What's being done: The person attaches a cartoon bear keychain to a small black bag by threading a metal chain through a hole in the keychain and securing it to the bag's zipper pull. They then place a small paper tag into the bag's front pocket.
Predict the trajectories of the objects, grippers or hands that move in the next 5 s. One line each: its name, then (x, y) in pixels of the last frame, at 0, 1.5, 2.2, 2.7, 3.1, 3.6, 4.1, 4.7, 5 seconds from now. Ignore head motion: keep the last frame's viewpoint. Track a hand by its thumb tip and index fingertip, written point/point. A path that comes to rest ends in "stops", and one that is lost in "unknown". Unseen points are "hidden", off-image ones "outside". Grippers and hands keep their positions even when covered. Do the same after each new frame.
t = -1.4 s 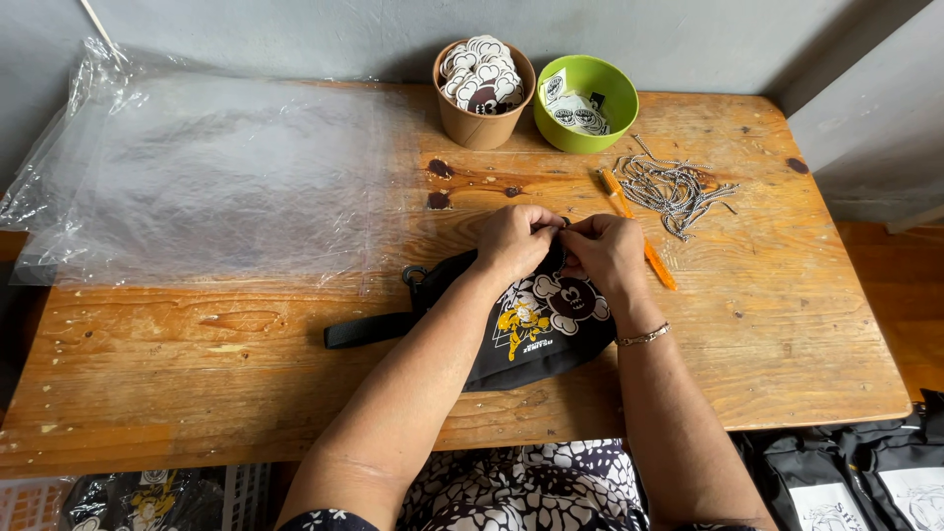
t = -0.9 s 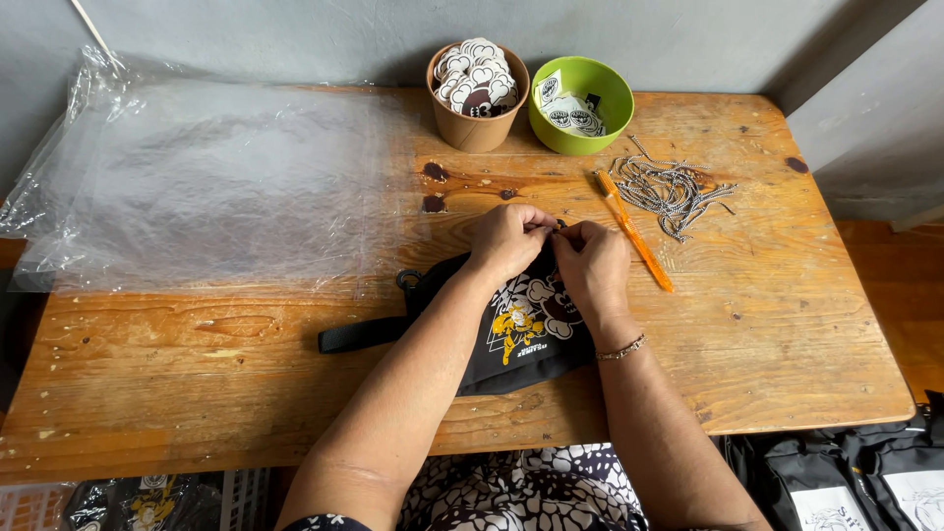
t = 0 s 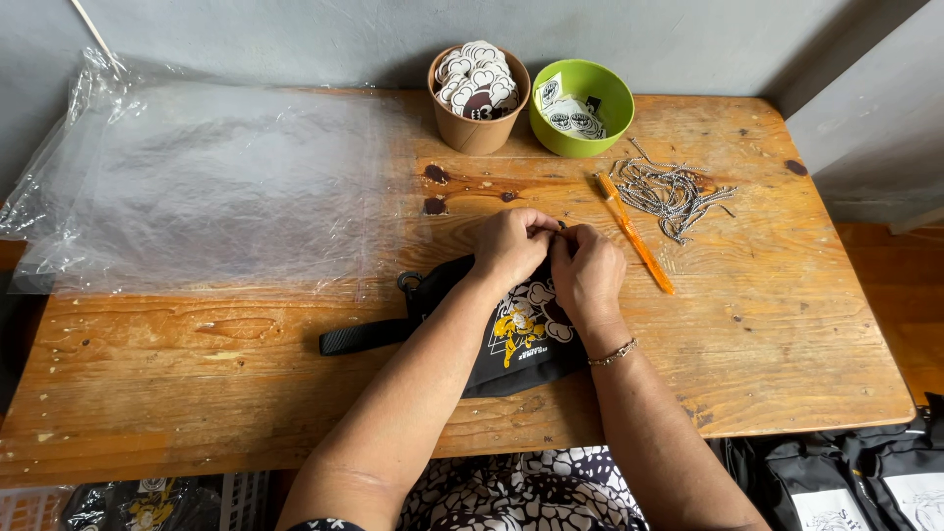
left hand: (549, 234)/(559, 225) (557, 237)/(559, 223) (553, 232)/(557, 225) (564, 237)/(559, 228) (569, 239)/(563, 235) (557, 261)/(562, 257) (557, 247)/(560, 252) (546, 259)/(556, 252) (553, 252)/(569, 235)

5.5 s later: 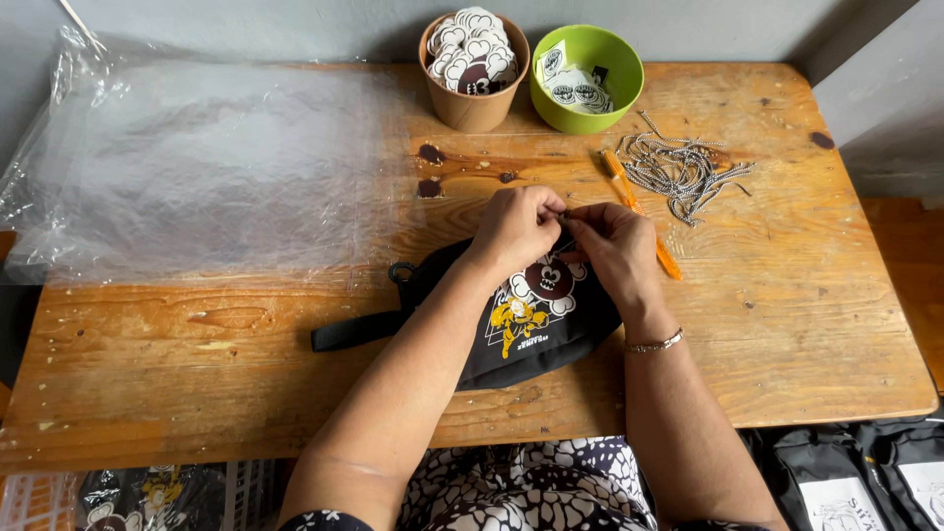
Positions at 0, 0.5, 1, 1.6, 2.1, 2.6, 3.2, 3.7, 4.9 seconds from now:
left hand: (550, 220)/(563, 211) (546, 218)/(553, 204) (544, 223)/(550, 207) (538, 219)/(547, 205) stops

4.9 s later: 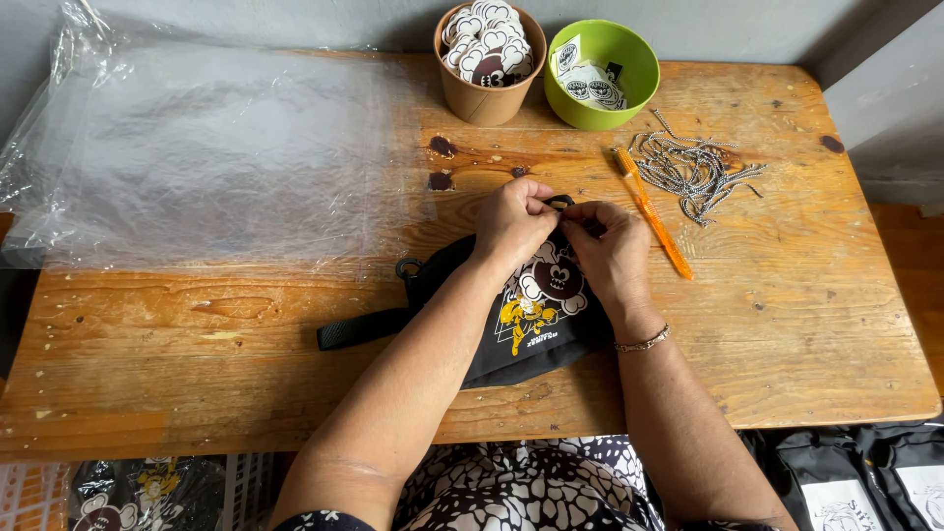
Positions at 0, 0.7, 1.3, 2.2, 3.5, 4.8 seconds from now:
left hand: (556, 218)/(554, 196) (555, 214)/(563, 201) (553, 212)/(566, 207) (555, 213)/(565, 207) (559, 200)/(566, 186) (578, 209)/(577, 207)
right hand: (566, 225)/(566, 215) (571, 236)/(574, 222) (612, 223)/(607, 218) (583, 247)/(586, 235) (563, 219)/(560, 212) (576, 209)/(566, 214)

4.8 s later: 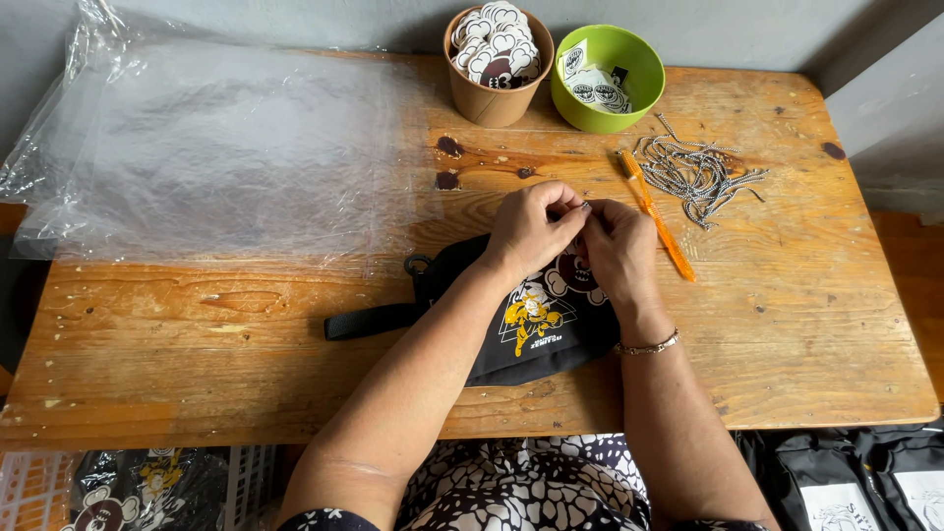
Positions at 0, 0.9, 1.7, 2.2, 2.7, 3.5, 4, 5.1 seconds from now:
cartoon bear keychain with chain: (577, 271) (582, 267) (597, 267) (588, 273) (572, 275) (569, 281) (562, 277) (572, 273)
left hand: (585, 209)/(584, 207) (581, 209)/(590, 203) (592, 220)/(589, 219) (559, 253)/(568, 222) (558, 247)/(563, 207) (569, 249)/(583, 218) (562, 210)/(570, 222) (563, 207)/(561, 212)
right hand: (583, 209)/(572, 215) (595, 208)/(590, 218) (594, 208)/(590, 216) (579, 229)/(577, 216) (568, 232)/(565, 220) (583, 229)/(581, 218) (580, 217)/(574, 222) (587, 212)/(587, 212)

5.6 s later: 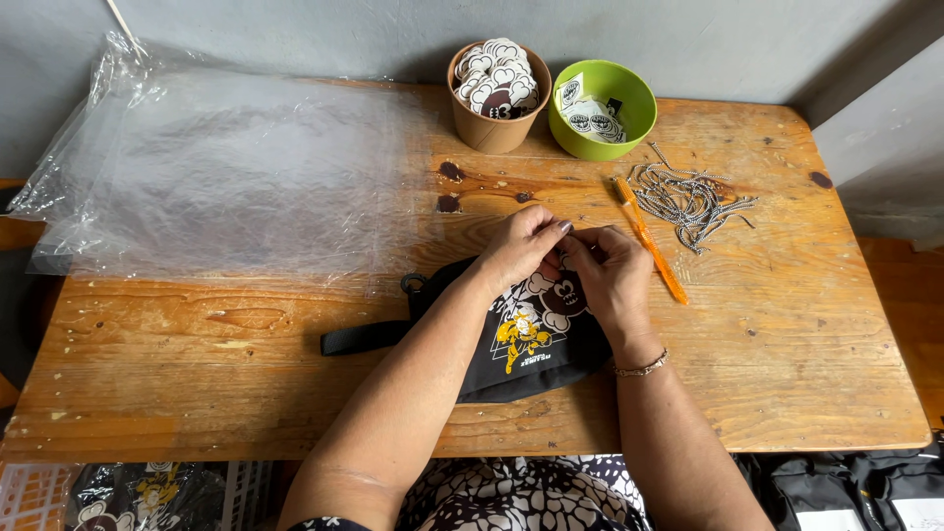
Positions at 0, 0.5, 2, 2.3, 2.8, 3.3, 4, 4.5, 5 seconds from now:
left hand: (568, 226)/(567, 233) (563, 251)/(567, 232) (565, 239)/(564, 235) (564, 237)/(560, 237) (578, 240)/(574, 235) (586, 230)/(583, 230) (570, 243)/(568, 230) (571, 243)/(569, 242) (575, 269)/(566, 250)

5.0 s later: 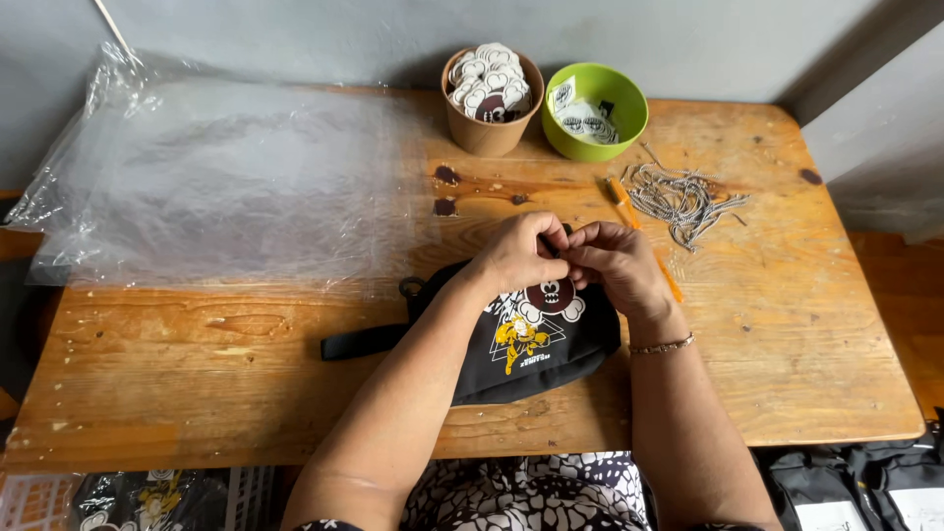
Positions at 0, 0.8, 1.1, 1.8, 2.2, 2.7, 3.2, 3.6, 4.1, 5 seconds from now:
left hand: (571, 268)/(562, 250) (558, 254)/(565, 242) (565, 240)/(574, 241) (543, 240)/(541, 248) (556, 239)/(549, 244) (555, 260)/(558, 252) (554, 253)/(561, 247) (563, 253)/(565, 246) (563, 251)/(547, 227) (548, 250)/(548, 225)
right hand: (567, 254)/(571, 244) (566, 253)/(565, 241) (562, 243)/(558, 233) (583, 240)/(584, 233) (558, 231)/(562, 232) (566, 230)/(575, 227) (562, 233)/(570, 228) (571, 249)/(560, 233) (561, 252)/(558, 244) (570, 238)/(571, 239)

